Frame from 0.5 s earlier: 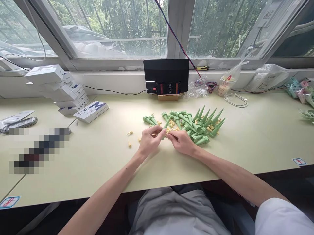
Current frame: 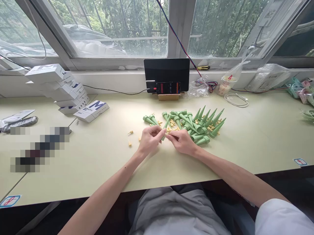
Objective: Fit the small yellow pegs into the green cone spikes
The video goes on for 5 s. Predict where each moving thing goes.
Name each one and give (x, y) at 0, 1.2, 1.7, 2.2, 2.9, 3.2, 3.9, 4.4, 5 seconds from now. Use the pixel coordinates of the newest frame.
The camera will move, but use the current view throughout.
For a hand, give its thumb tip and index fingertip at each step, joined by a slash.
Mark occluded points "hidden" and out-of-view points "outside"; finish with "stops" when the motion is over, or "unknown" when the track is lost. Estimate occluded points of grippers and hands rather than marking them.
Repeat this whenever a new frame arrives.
green cone spike: (165, 127) (164, 127) (166, 130) (167, 130) (167, 133) (167, 133) (168, 134) stops
left hand: (168, 130)/(164, 138) (166, 125)/(164, 133) (168, 127)/(167, 136) (166, 124)/(168, 136) (168, 125)/(170, 137) (168, 125)/(169, 137) (167, 127)/(170, 137) (168, 127)/(172, 139) (167, 127)/(172, 141)
right hand: (166, 135)/(175, 143) (168, 129)/(173, 141) (167, 131)/(168, 120) (168, 129)/(171, 120) (168, 129)/(170, 127) (168, 130)/(170, 128) (168, 130)/(173, 131) (169, 130)/(174, 133) (169, 130)/(175, 129)

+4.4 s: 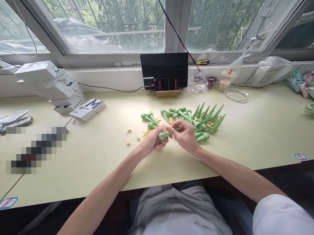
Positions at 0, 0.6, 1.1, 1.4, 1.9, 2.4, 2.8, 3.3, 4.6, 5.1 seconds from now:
left hand: (166, 125)/(170, 137) (166, 125)/(170, 139) (165, 123)/(168, 136) (165, 123)/(168, 136) (165, 123)/(161, 135) (166, 123)/(162, 135) (166, 124)/(160, 136) (167, 125)/(163, 137) stops
right hand: (167, 127)/(172, 130) (167, 128)/(174, 127) (167, 127)/(169, 124) (168, 126)/(170, 123) (164, 132)/(164, 130) (164, 132)/(164, 131) (164, 133)/(164, 133) (166, 131)/(165, 136) (165, 131)/(167, 131) (165, 131)/(168, 131)

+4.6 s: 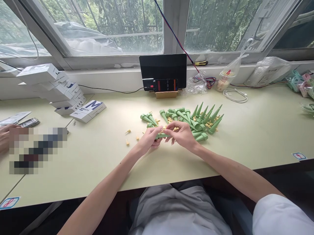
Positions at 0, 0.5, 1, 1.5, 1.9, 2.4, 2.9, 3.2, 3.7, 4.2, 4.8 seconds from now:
green cone spike: (163, 135) (164, 136) (163, 135) (164, 134) (164, 134) (163, 135) (162, 136) (162, 136) (164, 129) (165, 125) (163, 124)
left hand: (165, 127)/(161, 137) (165, 127)/(161, 138) (166, 126)/(161, 137) (165, 126)/(160, 136) (167, 127)/(159, 138) (166, 127)/(160, 138) (166, 128)/(165, 139) (166, 128)/(162, 138) (164, 126)/(163, 134) (164, 125)/(166, 129) (168, 129)/(165, 124)
right hand: (164, 131)/(166, 132) (163, 131)/(167, 131) (163, 130)/(163, 132) (160, 136)/(162, 134) (161, 135)/(166, 136) (161, 135)/(165, 137) (162, 133)/(164, 136) (162, 133)/(163, 135) (163, 132)/(163, 130) (166, 128)/(166, 124) (173, 122)/(170, 115)

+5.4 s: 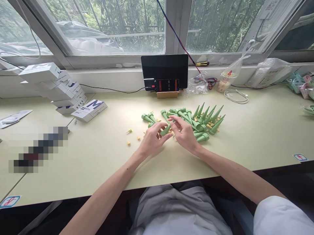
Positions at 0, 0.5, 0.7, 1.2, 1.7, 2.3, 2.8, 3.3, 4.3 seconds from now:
green cone spike: (166, 130) (167, 137) (168, 136) (167, 133) (165, 134) stops
left hand: (172, 134)/(169, 128) (163, 126)/(163, 128) (167, 136)/(170, 129) (169, 137)/(168, 128) (168, 135)/(167, 129) (159, 127)/(160, 126) (152, 124)/(155, 123) (156, 126)/(160, 128) (158, 128)/(161, 129)
right hand: (171, 123)/(168, 118) (166, 130)/(162, 123) (167, 129)/(163, 123) (168, 128)/(163, 122) (171, 125)/(168, 123) (171, 126)/(168, 123) (173, 127)/(168, 125) (169, 131)/(169, 127) (170, 131)/(169, 130)

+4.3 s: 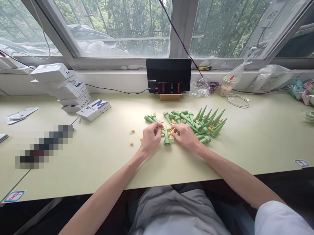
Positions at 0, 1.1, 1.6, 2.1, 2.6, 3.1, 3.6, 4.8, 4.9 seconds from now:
green cone spike: (166, 137) (166, 137) (166, 137) (166, 137) (167, 137) (167, 137) (164, 131) (167, 127) (167, 127)
small yellow peg: hidden (170, 128) (168, 126) (173, 122) (173, 122) (173, 122) (174, 122) (172, 124) (172, 124)
left hand: (160, 129)/(163, 130) (171, 134)/(171, 136) (167, 130)/(168, 132) (167, 129)/(167, 131) (173, 141)/(171, 137) (171, 140)/(171, 135) (167, 134)/(167, 130) (169, 129)/(166, 126) (169, 128)/(165, 127)
right hand: (172, 133)/(171, 132) (172, 127)/(171, 128) (171, 129)/(167, 127) (175, 124)/(172, 125) (175, 124)/(172, 127) (174, 124)/(172, 127) (175, 124)/(174, 129) (172, 125)/(172, 131) (172, 126)/(172, 131)

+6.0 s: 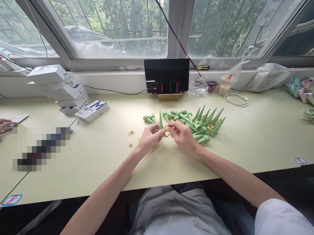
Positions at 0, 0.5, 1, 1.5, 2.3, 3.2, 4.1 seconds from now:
right hand: (169, 128)/(167, 129) (168, 129)/(166, 129) (168, 129)/(166, 129) (168, 129)/(167, 129) (167, 130)/(168, 130) (168, 130)/(168, 133) (170, 126)/(171, 138)

